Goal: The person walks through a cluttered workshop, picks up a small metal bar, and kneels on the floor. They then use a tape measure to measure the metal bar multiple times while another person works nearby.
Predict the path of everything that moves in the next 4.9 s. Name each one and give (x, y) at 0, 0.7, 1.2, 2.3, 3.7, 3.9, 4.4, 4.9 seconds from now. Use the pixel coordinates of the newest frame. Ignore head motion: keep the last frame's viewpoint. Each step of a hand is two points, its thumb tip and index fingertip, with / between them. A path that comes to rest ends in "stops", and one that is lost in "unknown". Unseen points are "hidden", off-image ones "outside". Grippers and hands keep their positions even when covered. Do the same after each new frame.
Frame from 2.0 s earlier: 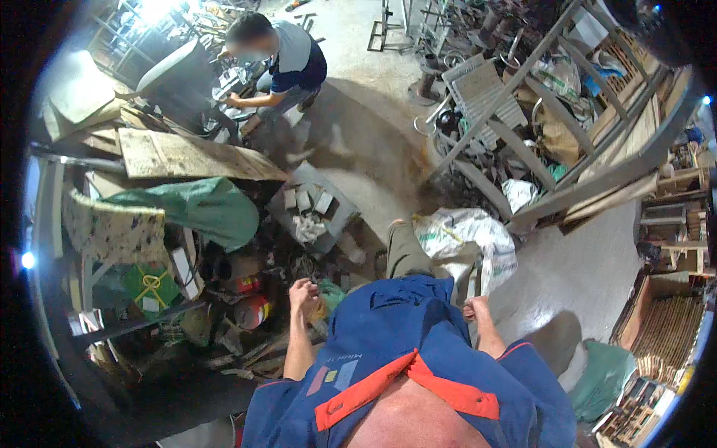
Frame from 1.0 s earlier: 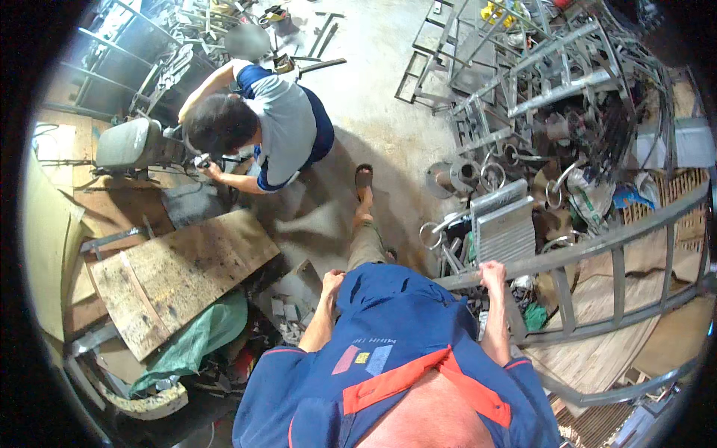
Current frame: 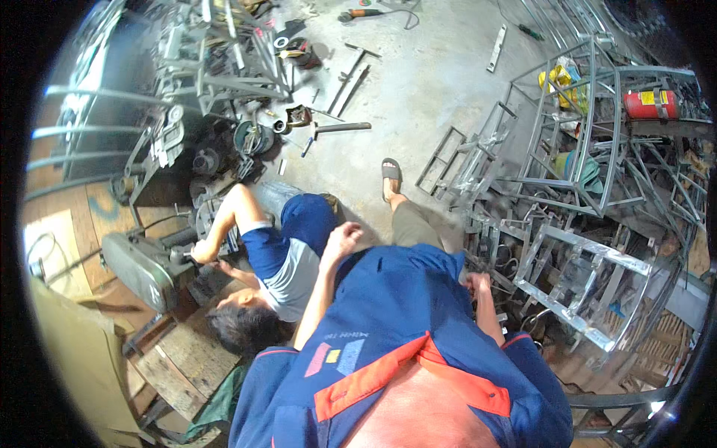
left hand: (361, 231)/(358, 224) (329, 156)/(328, 160) (348, 73)/(346, 81) outside outside outside outside outside
right hand: (468, 277)/(467, 281) (508, 152)/(507, 159) (508, 111)/(508, 112) outside/(553, 1) outside outside outside outside

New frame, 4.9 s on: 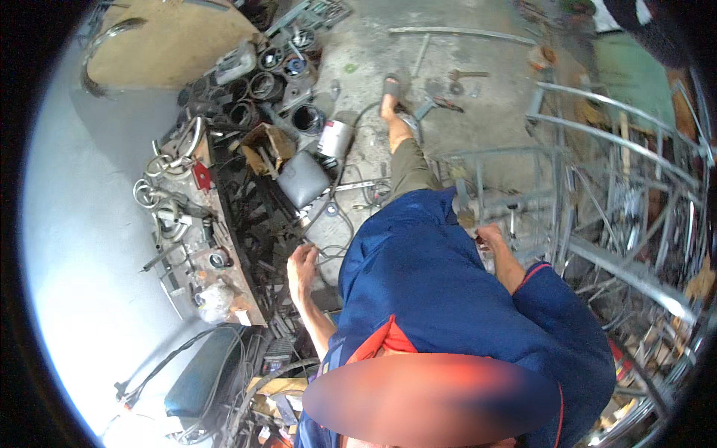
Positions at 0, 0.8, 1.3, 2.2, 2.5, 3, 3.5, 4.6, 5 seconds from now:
left hand: (314, 252)/(312, 248) (322, 104)/(324, 107) (326, 3)/(328, 8) outside outside outside outside outside outside
right hand: (476, 232)/(476, 236) (495, 86)/(495, 89) (493, 15)/(494, 16) (491, 0)/(487, 1) outside outside outside outside outside

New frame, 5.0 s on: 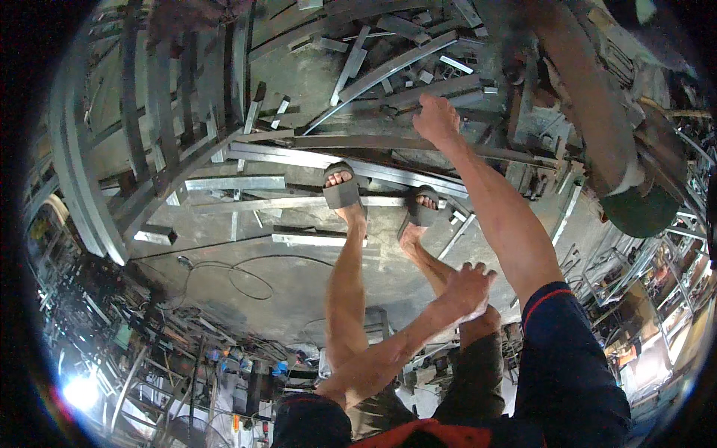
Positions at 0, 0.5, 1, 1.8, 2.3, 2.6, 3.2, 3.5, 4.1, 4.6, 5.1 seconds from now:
left hand: (480, 294)/(486, 277) (485, 284)/(486, 274) (478, 284)/(478, 273) (466, 314)/(469, 309) (432, 290)/(430, 277) (363, 339)/(353, 324) (373, 337)/(361, 325) (370, 330)/(356, 317) (368, 10)/outside (366, 2)/outside outside
right hand: (421, 116)/(424, 105) (401, 71)/(401, 58) (403, 86)/(406, 70) (433, 280)/(436, 280) (471, 319)/(472, 314) (455, 324)/(466, 313) (452, 327)/(464, 316) (447, 329)/(458, 316) (470, 314)/(492, 297) (470, 313)/(496, 297) (473, 312)/(499, 292)

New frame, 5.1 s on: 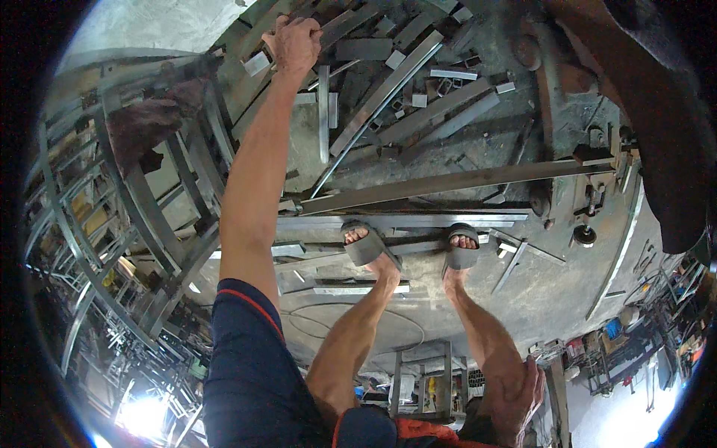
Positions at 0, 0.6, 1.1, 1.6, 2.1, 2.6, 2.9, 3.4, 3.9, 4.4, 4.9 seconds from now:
short flat metal bar: (300, 45) (366, 104) (431, 229) (502, 314) (543, 408) hidden hidden hidden hidden hidden hidden
left hand: (316, 33)/(316, 29) (357, 94)/(354, 88) (422, 206)/(423, 194) (503, 298)/(501, 292) (537, 397)/(531, 387) unknown
right hand: (498, 383)/(534, 359) (491, 387)/(514, 366) (475, 392)/(491, 379) (467, 388)/(480, 377) (514, 446)/(530, 438) unknown

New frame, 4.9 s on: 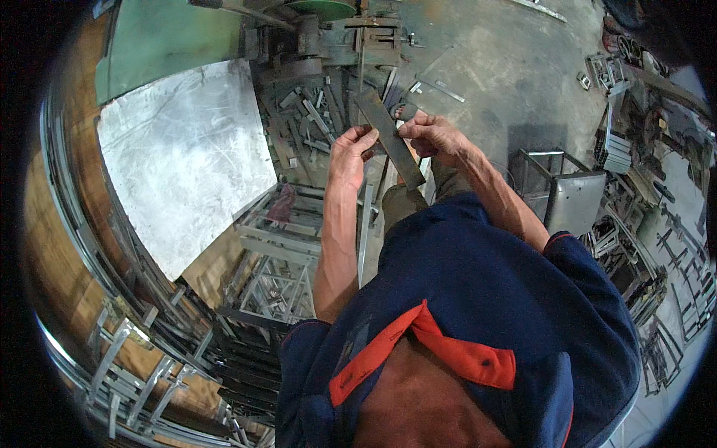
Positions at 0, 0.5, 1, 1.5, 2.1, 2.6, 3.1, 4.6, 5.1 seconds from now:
short flat metal bar: (390, 139) (403, 128) (424, 135) (506, 100) (617, 104) (631, 105) (626, 102) (609, 67) (609, 69)
left hand: (372, 131)/(372, 128) (392, 125)/(389, 126) (415, 137)/(410, 134) (496, 99)/(494, 97) (606, 93)/(605, 88) (626, 95)/(624, 91) (620, 91)/(619, 88) (592, 58)/(591, 53) (606, 73)/(598, 70)
right hand: (404, 132)/(404, 132) (418, 122)/(418, 126) (441, 132)/(436, 134) (537, 105)/(538, 89) (629, 112)/(640, 100) (640, 112)/(652, 105) (636, 108)/(648, 102) (618, 100)/(615, 102) (612, 98)/(614, 99)

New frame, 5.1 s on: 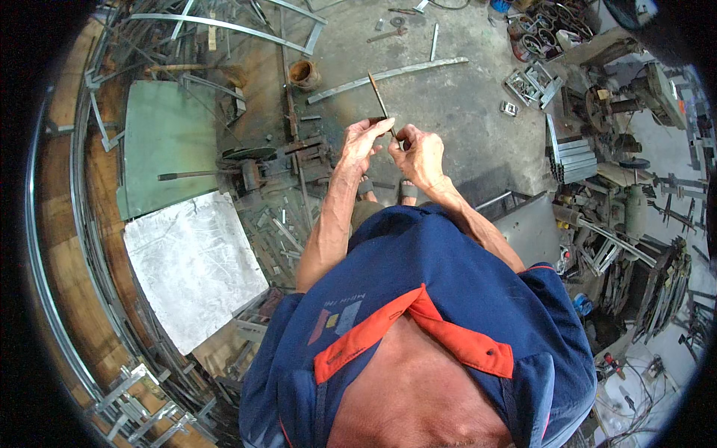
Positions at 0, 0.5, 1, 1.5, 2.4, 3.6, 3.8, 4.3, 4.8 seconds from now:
short flat metal bar: (385, 115) (345, 146) hidden hidden hidden hidden hidden hidden hidden
left hand: (388, 121)/(388, 122) (346, 149)/(342, 144) (329, 243)/(322, 238) (345, 136)/(336, 139) (395, 67)/(383, 74) outside outside outside outside
right hand: (392, 142)/(400, 139) (451, 166)/(453, 163) (491, 242)/(490, 248) (507, 135)/(506, 137) (546, 95)/(545, 96) outside outside stops

